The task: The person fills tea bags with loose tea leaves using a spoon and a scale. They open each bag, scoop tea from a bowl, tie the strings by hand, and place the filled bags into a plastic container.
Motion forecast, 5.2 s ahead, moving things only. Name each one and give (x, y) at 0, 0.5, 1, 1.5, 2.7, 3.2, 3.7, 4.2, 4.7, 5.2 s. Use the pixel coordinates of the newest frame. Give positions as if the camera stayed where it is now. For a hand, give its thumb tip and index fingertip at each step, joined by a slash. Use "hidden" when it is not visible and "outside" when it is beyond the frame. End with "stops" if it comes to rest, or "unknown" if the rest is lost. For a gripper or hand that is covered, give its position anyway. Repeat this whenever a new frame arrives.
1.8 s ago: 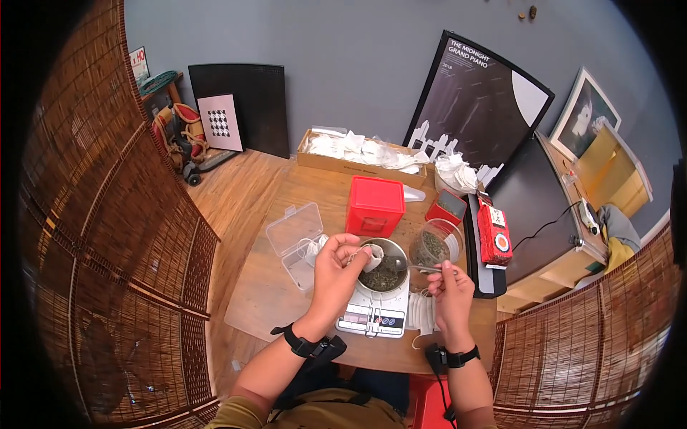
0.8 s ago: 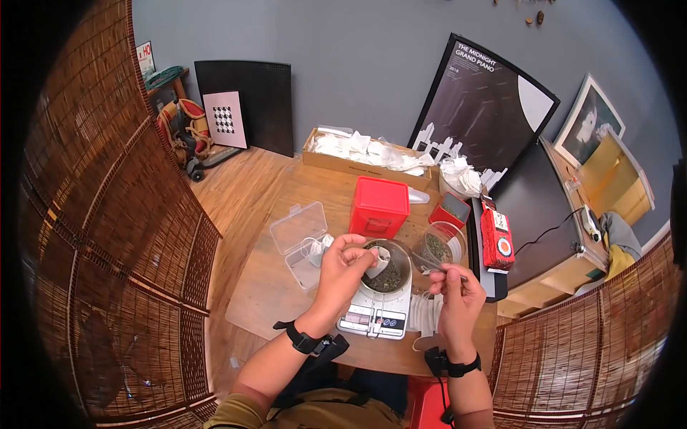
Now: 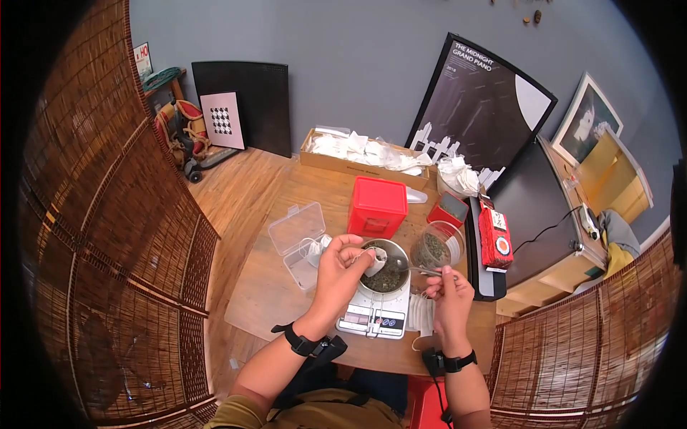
metal spoon: (419, 268) (424, 256) (427, 257) (416, 273) (419, 261) (406, 274) (413, 274) (424, 263) (420, 265) (405, 282)
right hand: (447, 267)/(435, 271) (458, 259)/(444, 259) (444, 272)/(438, 265) (437, 272)/(428, 273) (447, 274)/(437, 268) (424, 282)/(420, 275) (432, 278)/(425, 277) (453, 269)/(443, 268) (441, 280)/(435, 273) (413, 296)/(422, 281)

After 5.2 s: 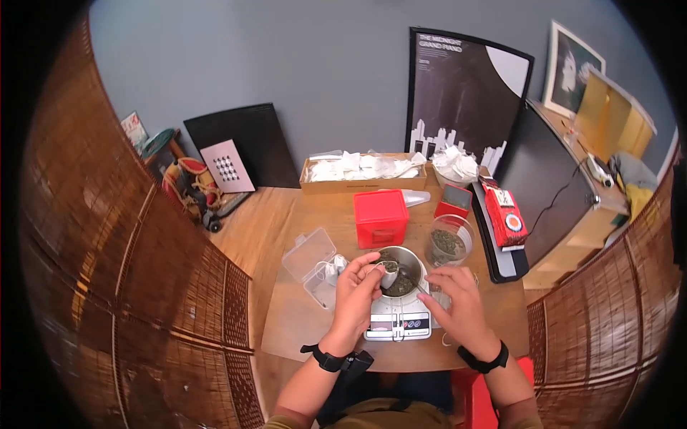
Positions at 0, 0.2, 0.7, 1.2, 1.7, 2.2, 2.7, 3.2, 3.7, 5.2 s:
white drawstring tea bag: (388, 273) (391, 274) (391, 277) (390, 280) (390, 281) (393, 279) (396, 265) (398, 249) (340, 271) (350, 274)
left hand: (382, 267)/(378, 255) (385, 268)/(380, 255) (381, 273)/(379, 262) (380, 274)/(382, 265) (382, 272)/(385, 268) (376, 267)/(381, 268) (393, 282)/(390, 276) (382, 284)/(377, 275) (391, 312)/(383, 290) (406, 305)/(405, 287)
right hand: (424, 294)/(429, 278) (409, 287)/(411, 274) (403, 280)/(404, 275) (405, 287)/(402, 279) (411, 283)/(412, 274) (402, 289)/(403, 268) (399, 284)/(397, 273) (413, 245)/(417, 243) (343, 258)/(352, 255) (470, 308)/(474, 305)

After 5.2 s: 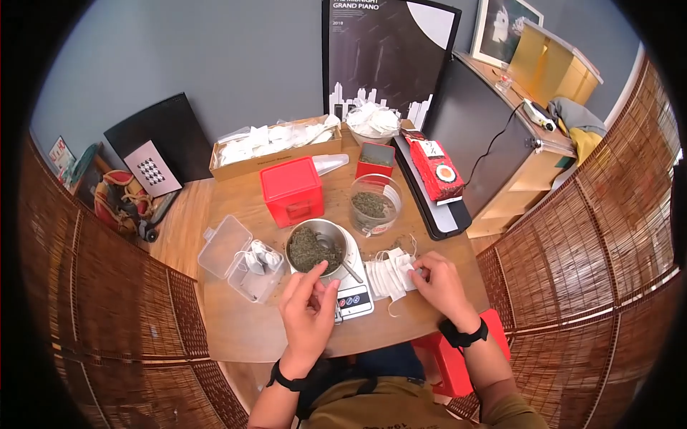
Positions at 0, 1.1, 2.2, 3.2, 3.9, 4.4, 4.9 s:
white drawstring tea bag: (407, 272) (363, 323) (340, 288) (322, 271) (333, 287) (336, 285) (334, 280)
left hand: (332, 284)/(327, 265) (348, 328)/(354, 316) (329, 299)/(333, 286) (321, 293)/(322, 281) (327, 295)/(330, 286) (324, 289)/(326, 282) (326, 287)/(326, 276)
right hand: (412, 273)/(416, 268) (376, 325)/(367, 318) (357, 294)/(352, 279) (347, 290)/(332, 283) (344, 300)/(340, 287) (343, 300)/(341, 284) (338, 296)/(336, 280)

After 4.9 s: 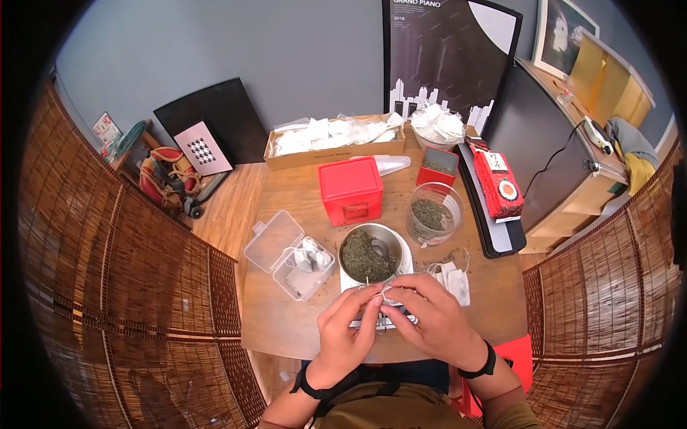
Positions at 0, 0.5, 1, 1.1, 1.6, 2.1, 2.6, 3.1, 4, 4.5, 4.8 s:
metal spoon: (389, 261) (389, 261) (389, 261) (401, 257) (401, 272) (390, 267) (397, 252) (412, 254) (412, 252) (414, 245) (416, 239)
white drawstring tea bag: (386, 294) (381, 291) (337, 268) (333, 266) (333, 264) (327, 268) (330, 271) (343, 269) (349, 262) (358, 266) (362, 266)
left hand: (377, 299)/(379, 288) (365, 297)/(368, 287) (319, 272)/(322, 262) (316, 271)/(318, 261) (316, 269)/(319, 259) (309, 271)/(312, 264) (314, 275)/(317, 267) (328, 272)/(330, 264) (332, 265)/(334, 257) (347, 265)/(348, 257) (352, 262)/(353, 253)
right hand: (388, 311)/(390, 295) (395, 308)/(398, 286) (402, 290)/(400, 271) (411, 279)/(410, 265) (419, 279)/(418, 275) (400, 271)/(399, 264) (410, 261)/(409, 254) (426, 266)/(427, 258) (433, 245)/(428, 247) (438, 240)/(433, 241) (445, 231)/(438, 232)

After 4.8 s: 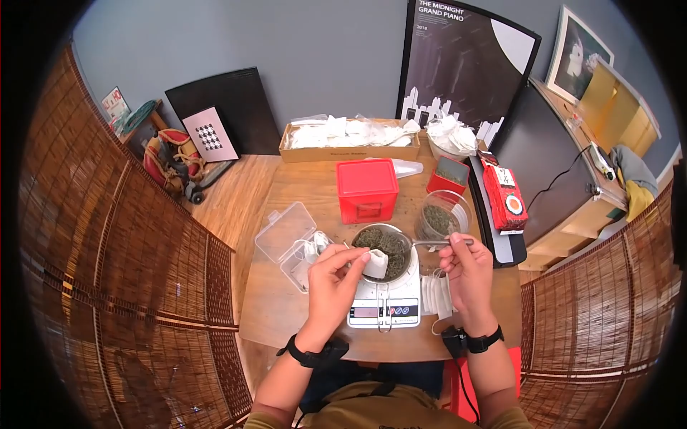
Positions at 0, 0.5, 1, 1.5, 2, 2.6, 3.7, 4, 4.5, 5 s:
metal spoon: (427, 242) (424, 241) (412, 257) (406, 257) stops
white drawstring tea bag: (375, 264) (373, 262) (372, 260) (380, 263) (384, 261) (390, 264) (371, 265) (372, 267) (378, 270) (367, 260)
left hand: (366, 259)/(367, 250) (364, 258)/(366, 248) (361, 259)/(365, 248) (368, 268)/(372, 257) (377, 289)/(378, 275) (380, 287)/(382, 274) (372, 280)/(371, 271) (373, 289)/(369, 268) (366, 281)/(369, 272) (354, 262)/(358, 252)
right hand: (456, 236)/(450, 237) (454, 237)/(447, 237) (432, 259)/(429, 258) (424, 275)/(426, 267) (391, 280)/(391, 275) (391, 283)/(391, 277) (385, 281)/(390, 273) (386, 275)/(391, 276) (397, 272)/(403, 271) (421, 278)/(428, 258)

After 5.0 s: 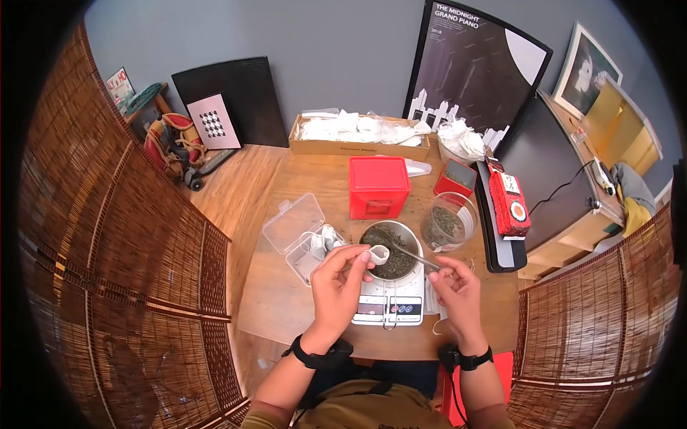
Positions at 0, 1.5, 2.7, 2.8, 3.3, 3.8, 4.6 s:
metal spoon: (411, 254) (420, 244) (433, 232) (430, 239) (430, 245) (425, 248) (432, 225)
left hand: (365, 257)/(370, 247) (359, 251)/(365, 242) (378, 241)/(382, 237) (378, 241)/(381, 237) (375, 238)/(376, 232) stops
right hand: (428, 277)/(436, 257) (445, 243)/(436, 244) (457, 232)/(448, 229) (452, 242)/(446, 236) (442, 248)/(442, 246) (448, 238)/(439, 244) (470, 212)/(460, 218)

